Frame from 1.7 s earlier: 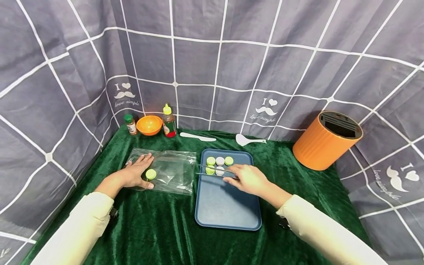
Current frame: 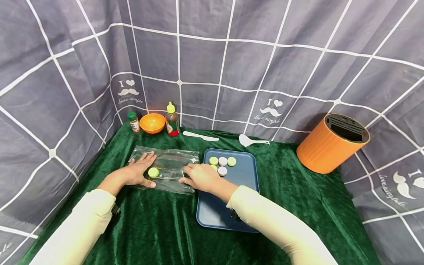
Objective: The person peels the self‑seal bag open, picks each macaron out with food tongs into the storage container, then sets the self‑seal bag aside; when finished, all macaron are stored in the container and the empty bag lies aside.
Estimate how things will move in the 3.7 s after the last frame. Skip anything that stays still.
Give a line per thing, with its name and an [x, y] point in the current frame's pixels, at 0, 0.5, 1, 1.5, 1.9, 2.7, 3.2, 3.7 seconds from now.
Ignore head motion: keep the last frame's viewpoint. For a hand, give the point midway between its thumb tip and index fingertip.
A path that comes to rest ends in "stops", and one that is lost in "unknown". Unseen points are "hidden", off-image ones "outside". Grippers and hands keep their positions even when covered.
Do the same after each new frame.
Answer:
metal food tongs: [173, 174] [173, 174] [182, 173] [200, 170] [221, 169] [251, 175] [251, 177] [262, 174]
green macaron: [153, 172] [154, 172] [164, 170] [182, 167] [203, 164] [232, 170] stops
right hand: [185, 178] [185, 177] [194, 176] [213, 175] [235, 176] [262, 184] [262, 185] [272, 182]

